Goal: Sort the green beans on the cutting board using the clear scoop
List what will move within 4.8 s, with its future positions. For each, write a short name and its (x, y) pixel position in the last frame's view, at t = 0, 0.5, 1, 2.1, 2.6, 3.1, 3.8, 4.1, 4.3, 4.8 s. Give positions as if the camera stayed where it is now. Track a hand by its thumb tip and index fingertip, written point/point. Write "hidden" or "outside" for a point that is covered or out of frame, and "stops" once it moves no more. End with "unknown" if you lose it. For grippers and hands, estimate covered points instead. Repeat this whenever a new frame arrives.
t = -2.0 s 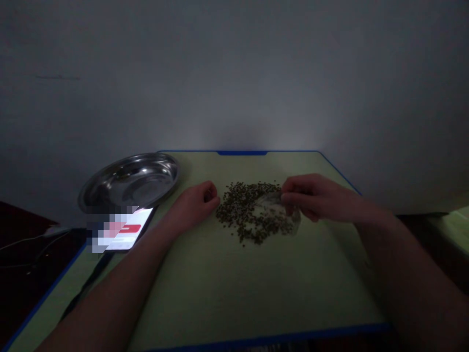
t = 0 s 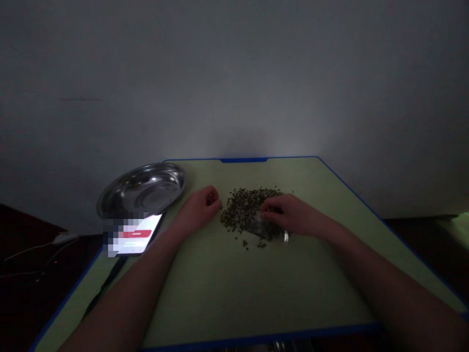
clear plastic semicircular scoop: (265, 225) (277, 212) (270, 223) (292, 245) (304, 246) (301, 254) (293, 247) (286, 267) (276, 278) (254, 312)
right hand: (261, 216)/(263, 221) (272, 199)/(274, 205) (263, 215)/(267, 220) (282, 238)/(288, 240) (291, 238)/(297, 238) (290, 246)/(294, 247) (280, 237)/(287, 239) (277, 253)/(283, 257) (267, 264)/(273, 268) (241, 302)/(245, 299)

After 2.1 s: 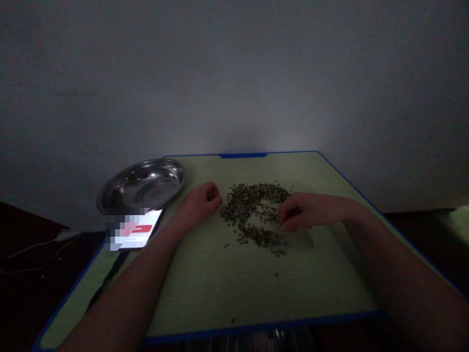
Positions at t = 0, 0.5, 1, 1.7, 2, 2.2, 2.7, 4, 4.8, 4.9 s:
clear plastic semicircular scoop: (292, 238) (303, 239) (301, 247) (292, 240) (285, 259) (276, 270) (254, 303) (269, 303) (259, 220) (266, 217)
pile of green beans: (256, 213) (256, 213) (256, 213) (256, 213) (256, 213) (256, 213) (256, 213) (256, 213) (249, 205) (250, 204)
right hand: (281, 232)/(288, 233) (290, 231)/(296, 232) (289, 239)/(294, 240) (280, 230)/(286, 232) (276, 246)/(282, 250) (266, 257)/(273, 261) (242, 293)/(245, 291) (264, 289)/(268, 288) (258, 214)/(257, 216) (259, 208)/(260, 211)

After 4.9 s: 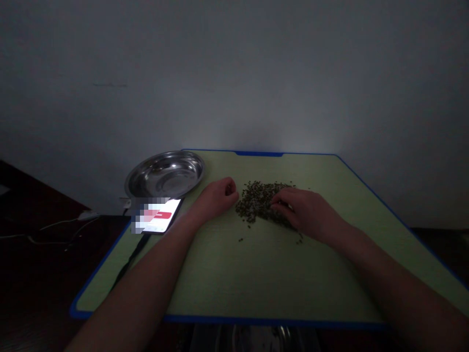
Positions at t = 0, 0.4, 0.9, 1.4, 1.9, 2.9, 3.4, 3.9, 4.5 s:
clear plastic semicircular scoop: (281, 215) (272, 217) (267, 221) (260, 230) (275, 229) (246, 259) (260, 261) (231, 299) (263, 276)
right hand: (275, 206)/(274, 209) (264, 205)/(262, 207) (259, 212)/(258, 214) (258, 222)/(260, 225) (270, 217)/(273, 223) (238, 246)/(242, 248) (265, 239)/(265, 247) (242, 286)/(240, 296) (284, 277)/(282, 298)

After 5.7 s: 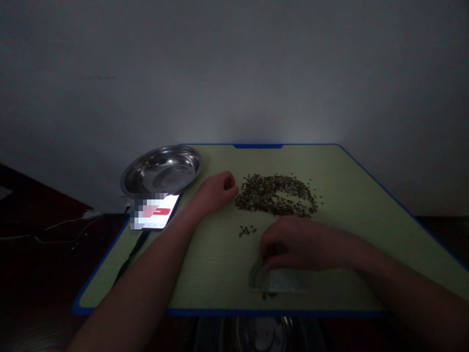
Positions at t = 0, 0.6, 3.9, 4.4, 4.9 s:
clear plastic semicircular scoop: (276, 279) (281, 290) (315, 245) (302, 261) (287, 280)
left hand: (234, 189)/(231, 190) (234, 189)/(232, 191) (218, 169)/(219, 180) (228, 175)/(225, 181) (229, 180)/(224, 189)
right hand: (267, 268)/(265, 266) (273, 279)/(272, 278) (309, 237)/(314, 233) (297, 251)/(302, 248) (279, 269)/(285, 264)

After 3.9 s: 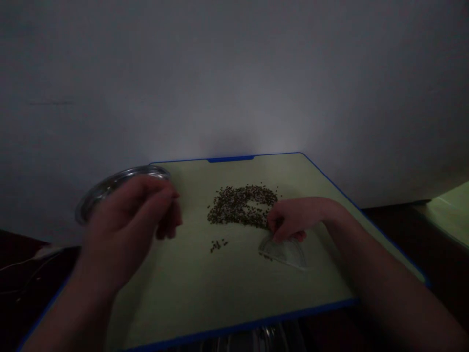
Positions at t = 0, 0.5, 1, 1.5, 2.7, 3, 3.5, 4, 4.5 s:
clear plastic semicircular scoop: (283, 252) (272, 270) (257, 293) (247, 313) (245, 239) (247, 244) (242, 241) (242, 246) (237, 238)
left hand: (180, 191)/(183, 201) (200, 193)/(199, 199) (202, 197)/(197, 207) (206, 200)/(201, 206) (201, 205)/(196, 205) stops
right hand: (277, 245)/(282, 240) (267, 261)/(272, 257) (249, 282)/(257, 276) (237, 306)/(242, 298) (240, 227)/(243, 231) (241, 232)/(246, 238) (237, 229)/(240, 234) (235, 234)/(237, 240) (232, 225)/(234, 228)

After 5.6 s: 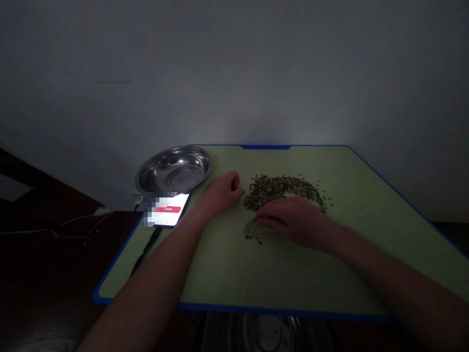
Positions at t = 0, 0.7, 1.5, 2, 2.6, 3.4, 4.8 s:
clear plastic semicircular scoop: (262, 231) (286, 231) (279, 234) (278, 235) (277, 224) (273, 234) (255, 230)
right hand: (258, 221)/(258, 223) (277, 221)/(279, 227) (273, 222)/(275, 229) (272, 222)/(276, 229) (274, 212)/(277, 218) (267, 224)/(269, 230) (250, 222)/(252, 222)

